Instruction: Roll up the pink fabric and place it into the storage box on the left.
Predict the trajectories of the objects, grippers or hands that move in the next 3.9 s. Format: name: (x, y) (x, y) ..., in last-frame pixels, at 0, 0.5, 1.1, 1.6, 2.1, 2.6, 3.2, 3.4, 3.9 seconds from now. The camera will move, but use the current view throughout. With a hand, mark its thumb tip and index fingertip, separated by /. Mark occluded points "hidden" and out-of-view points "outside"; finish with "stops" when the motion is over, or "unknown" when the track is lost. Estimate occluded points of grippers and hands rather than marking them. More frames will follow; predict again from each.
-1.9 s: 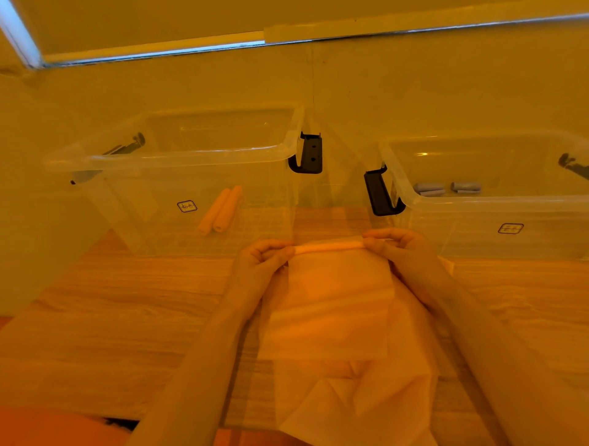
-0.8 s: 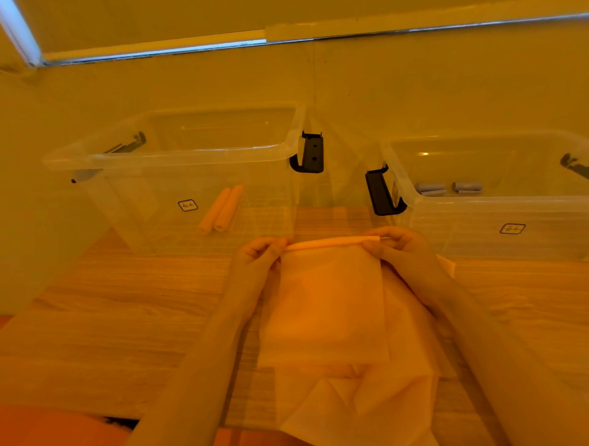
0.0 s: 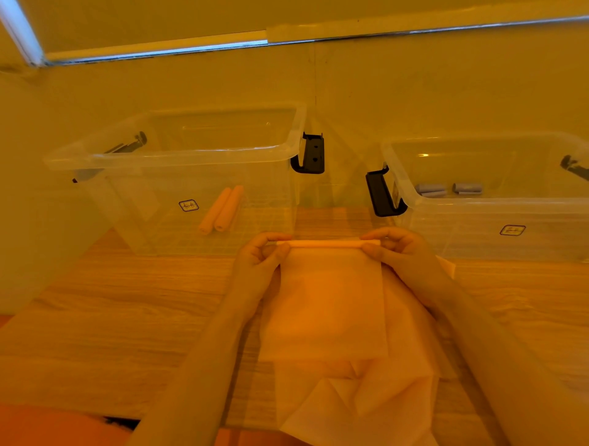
left hand: (287, 243)/(292, 237) (289, 243)/(295, 242) (292, 245)/(293, 230) (288, 239)/(295, 232) (291, 243)/(296, 232) (292, 244)/(297, 239) (290, 241)/(295, 229) (290, 242)/(297, 238) (278, 233)/(295, 231)

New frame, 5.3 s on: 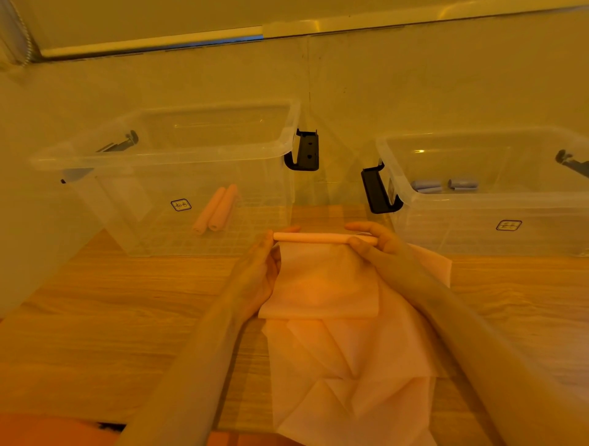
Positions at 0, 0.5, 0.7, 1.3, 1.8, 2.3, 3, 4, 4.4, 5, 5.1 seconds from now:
left hand: (273, 230)/(298, 230) (273, 231)/(298, 232) (273, 230)/(292, 230) (283, 236)/(299, 235) (282, 235)/(297, 237) (280, 235)/(290, 229) (279, 234)/(287, 231) (272, 233)/(283, 230) (274, 234)/(285, 239) (273, 230)/(289, 231) (274, 231)/(288, 229)
right hand: (353, 232)/(345, 219) (349, 238)/(344, 236) (350, 239)/(346, 232) (348, 238)/(346, 231) (350, 237)/(349, 233) (357, 234)/(352, 227) (358, 237)/(355, 226) (362, 230)/(353, 233) (360, 231)/(354, 227) (357, 240)/(353, 225) (356, 238)/(352, 232)

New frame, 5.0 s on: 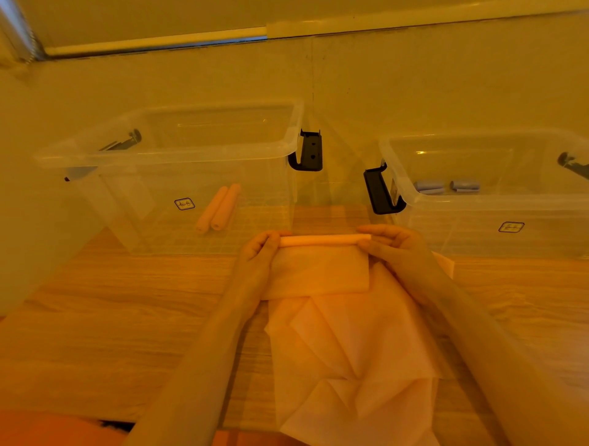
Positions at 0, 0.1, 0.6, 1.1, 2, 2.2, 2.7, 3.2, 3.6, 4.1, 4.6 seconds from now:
left hand: (276, 230)/(292, 231) (277, 230)/(291, 229) (279, 233)/(286, 230) (281, 234)/(290, 231) (290, 245)/(292, 236) (286, 234)/(295, 234) (288, 239)/(293, 236) (287, 240)/(290, 229) (286, 239)/(293, 236) (286, 238)/(289, 226) (287, 230)/(295, 228)
right hand: (360, 240)/(355, 226) (359, 238)/(355, 232) (361, 234)/(355, 230) (363, 238)/(358, 230) (363, 235)/(356, 232) (364, 236)/(359, 226) (363, 235)/(356, 228) (361, 237)/(355, 231) (360, 246)/(356, 232) (363, 235)/(358, 226) (371, 222)/(362, 225)

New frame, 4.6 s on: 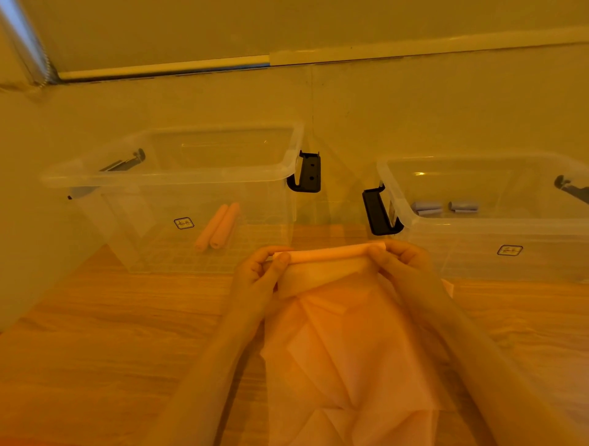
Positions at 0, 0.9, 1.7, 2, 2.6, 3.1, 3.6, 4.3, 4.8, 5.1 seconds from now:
left hand: (285, 251)/(294, 248) (300, 246)/(311, 244) (298, 242)/(306, 236) (300, 243)/(307, 246) (301, 244)/(301, 238) (301, 246)/(302, 238) (298, 242)/(298, 232) (298, 241)/(300, 232) (298, 242)/(303, 242) (293, 239)/(298, 238)
right hand: (370, 244)/(360, 246) (387, 253)/(377, 239) (385, 248)/(371, 246) (380, 255)/(372, 243) (378, 253)/(374, 238) (383, 250)/(372, 244) (380, 254)/(373, 238) (381, 254)/(370, 241) (385, 250)/(375, 239) (381, 249)/(372, 238)

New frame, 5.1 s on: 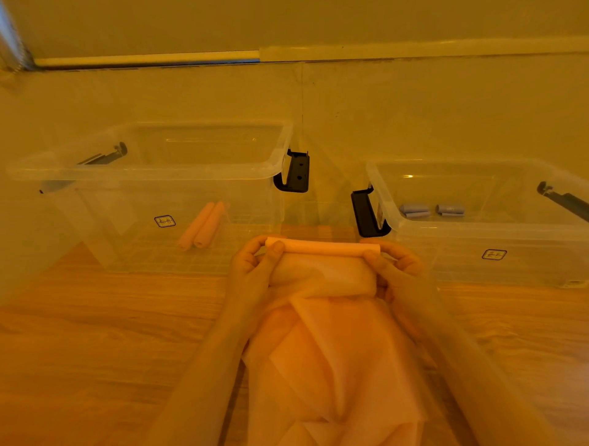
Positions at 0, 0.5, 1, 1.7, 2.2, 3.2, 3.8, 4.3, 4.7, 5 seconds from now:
left hand: (279, 240)/(284, 239) (285, 244)/(290, 240) (289, 246)/(290, 235) (287, 242)/(291, 237) (294, 250)/(297, 242) (293, 250)/(296, 239) (289, 247)/(297, 245) (288, 246)/(295, 243) (288, 247)/(294, 247) (286, 235)/(291, 234)
right hand: (368, 252)/(359, 240) (373, 244)/(362, 239) (368, 248)/(364, 239) (369, 251)/(360, 247) (368, 256)/(359, 242) (361, 260)/(355, 249) (364, 250)/(354, 249) (358, 261)/(355, 248) (364, 254)/(354, 255) (359, 243)/(352, 246)

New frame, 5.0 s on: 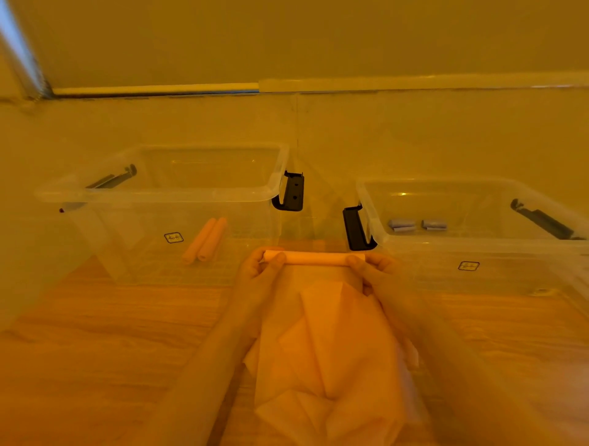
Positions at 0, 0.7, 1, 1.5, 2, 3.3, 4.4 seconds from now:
long sheet of pink fabric: (327, 346) (336, 315) (338, 322) (339, 334) (340, 338) (336, 341) (341, 346)
left hand: (283, 250)/(287, 249) (289, 167)/(297, 166) (287, 186)/(296, 186) (295, 212)/(302, 210) (295, 232)/(297, 234) (287, 261)/(290, 258) (292, 262)/(294, 255)
right hand: (348, 256)/(342, 259) (380, 178)/(372, 164) (378, 194)/(372, 197) (385, 219)/(375, 222) (383, 253)/(376, 238) (363, 273)/(356, 257) (359, 272)/(357, 267)

